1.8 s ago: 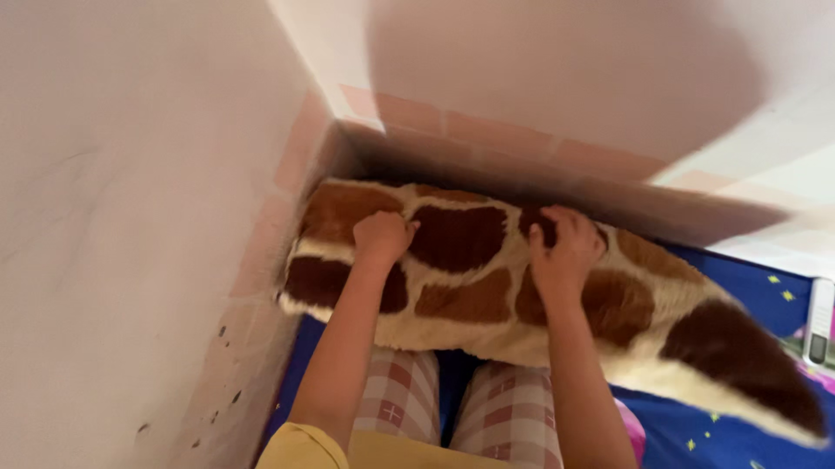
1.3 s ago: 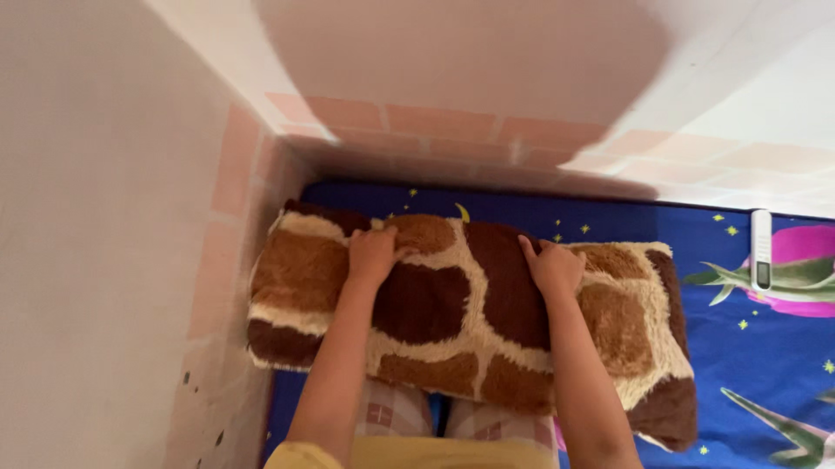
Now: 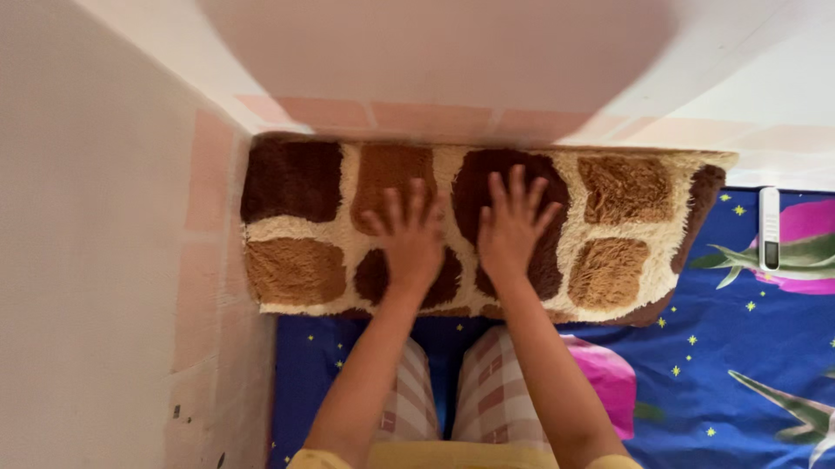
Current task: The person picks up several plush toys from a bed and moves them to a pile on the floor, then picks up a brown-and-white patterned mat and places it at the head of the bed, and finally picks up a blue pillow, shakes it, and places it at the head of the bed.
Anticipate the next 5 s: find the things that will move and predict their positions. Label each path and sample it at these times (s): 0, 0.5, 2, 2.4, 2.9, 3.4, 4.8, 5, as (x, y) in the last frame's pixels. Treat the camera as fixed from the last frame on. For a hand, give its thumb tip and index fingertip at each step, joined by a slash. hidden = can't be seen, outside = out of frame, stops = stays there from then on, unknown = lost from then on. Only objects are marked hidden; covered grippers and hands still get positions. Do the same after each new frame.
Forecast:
white remote control: (770, 229) (770, 229) (770, 229) (770, 229) (770, 229) (770, 229) (628, 224) (654, 220)
left hand: (429, 220)/(427, 187) (342, 208)/(319, 182) (368, 297)/(323, 254) (365, 285)/(323, 249) (445, 247)/(437, 252) (687, 257)/(696, 247) (647, 214)/(647, 189) (670, 205)/(676, 158)
right hand: (488, 209)/(505, 176) (579, 206)/(616, 181) (529, 274)/(559, 245) (526, 267)/(552, 241) (545, 282)/(549, 256) (729, 269)/(756, 261) (646, 247)/(654, 247) (671, 251)/(673, 250)

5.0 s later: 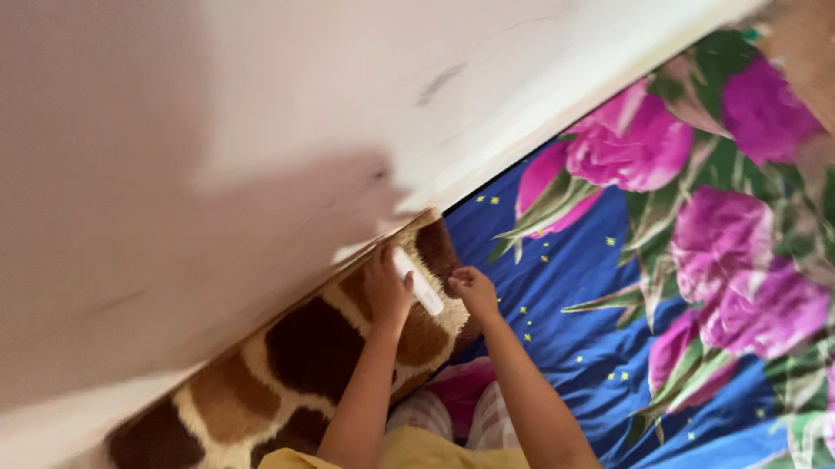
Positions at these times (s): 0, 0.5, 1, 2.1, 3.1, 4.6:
white remote control: (416, 280) (470, 263) (675, 262) outside outside outside
left hand: (411, 274)/(389, 247) (472, 240)/(457, 230) (668, 239)/(657, 222) outside outside outside
right hand: (450, 282)/(456, 275) (493, 285)/(505, 268) (729, 286)/(732, 268) outside outside outside

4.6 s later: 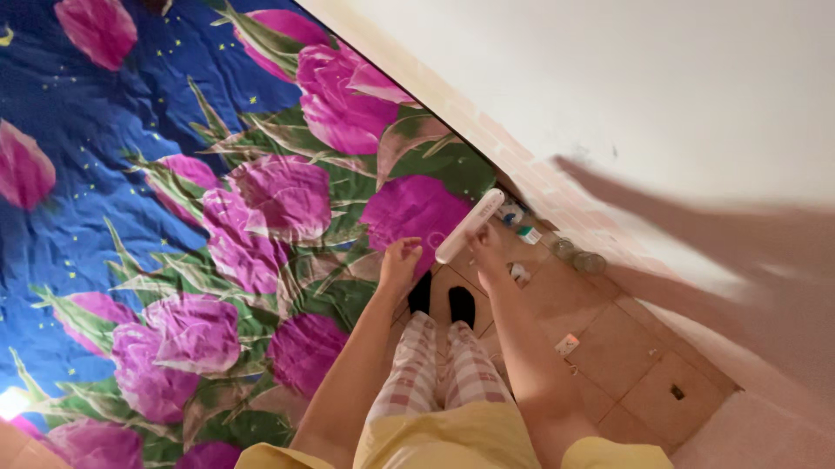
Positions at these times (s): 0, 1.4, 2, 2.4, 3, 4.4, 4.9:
white remote control: (470, 225) (419, 215) stops
left hand: (419, 249)/(418, 242) outside/(285, 468) outside outside outside outside outside
right hand: (468, 228)/(475, 220) (318, 295)/(312, 284) outside outside outside outside outside

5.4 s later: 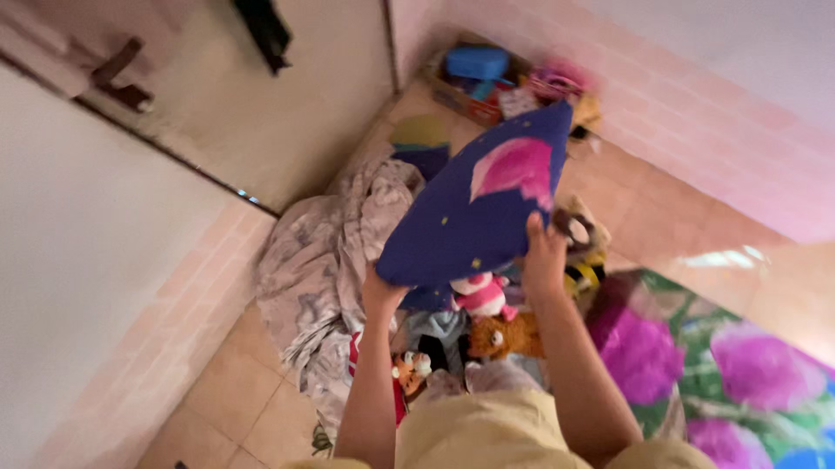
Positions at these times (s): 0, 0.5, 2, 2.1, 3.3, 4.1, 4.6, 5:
blue pillow with tulip and star print: (480, 202) (702, 318) outside outside outside outside outside outside
left hand: (412, 278)/(380, 255) (598, 303)/(598, 265) outside outside outside outside outside outside
right hand: (534, 211)/(520, 214) outside outside outside outside outside outside outside

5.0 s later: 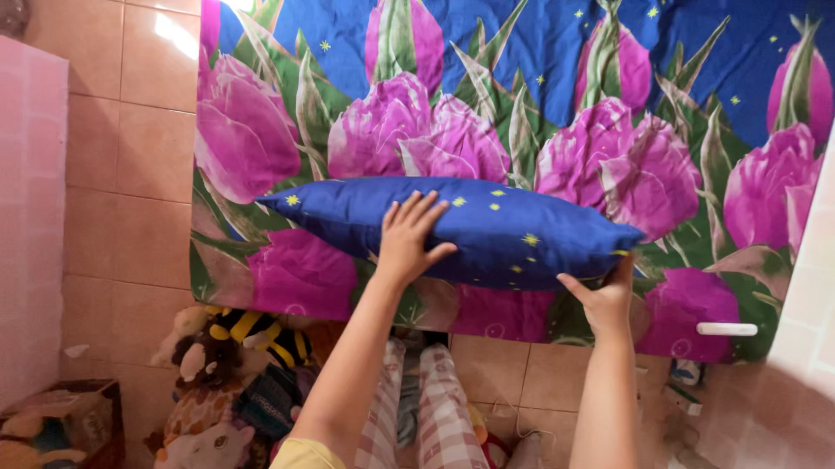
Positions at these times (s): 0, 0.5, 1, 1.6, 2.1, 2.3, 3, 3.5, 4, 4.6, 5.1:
blue pillow with tulip and star print: (463, 232) (519, 220) (525, 222) (520, 225) (527, 232) (525, 241) (514, 263) (504, 246) (486, 228) (483, 233) (512, 270)
left hand: (451, 242)/(438, 198) (463, 238)/(495, 216) (508, 250)/(491, 214) (426, 233)/(434, 211) (433, 243)/(456, 210) (439, 245)/(453, 221) (502, 288)/(475, 235) (482, 307)/(469, 292) (478, 213)/(465, 184) (466, 192)/(450, 186) (490, 257)/(468, 271)
right hand: (554, 279)/(599, 236) (594, 253)/(595, 203) (585, 229)/(562, 193) (529, 251)/(518, 202) (534, 284)/(524, 240) (563, 275)/(579, 245) (534, 279)/(538, 247) (533, 307)/(543, 305) (498, 205)/(512, 182) (501, 185)/(513, 167) (535, 240)/(542, 254)

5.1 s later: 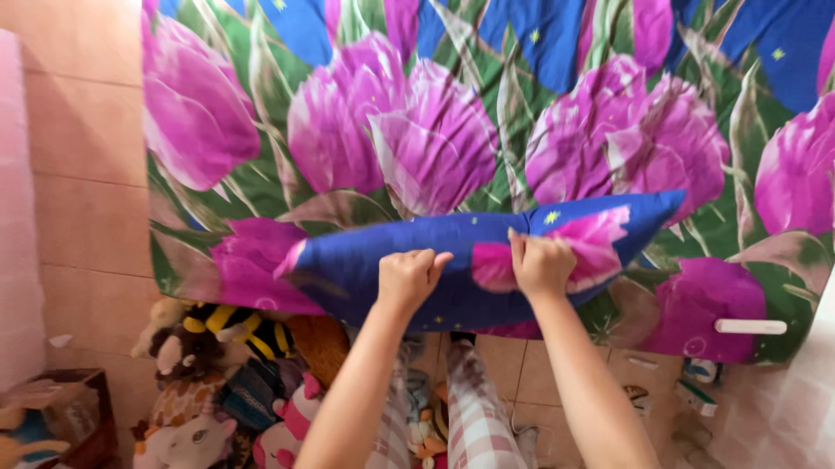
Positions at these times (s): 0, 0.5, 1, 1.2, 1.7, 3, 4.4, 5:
blue pillow with tulip and star print: (480, 267) (492, 281) (471, 249) (469, 264) (422, 183) (427, 189) (824, 121) outside
left hand: (452, 253)/(426, 270) (481, 294)/(473, 260) (472, 271)/(439, 238) (466, 287)/(442, 258) (389, 276)/(363, 244) (333, 238)/(334, 237) outside/(770, 110) outside
right hand: (509, 231)/(520, 247) (526, 262)/(532, 279) (557, 232)/(537, 201) (533, 254)/(515, 198) (445, 237)/(447, 210) (507, 246)/(504, 250) outside outside

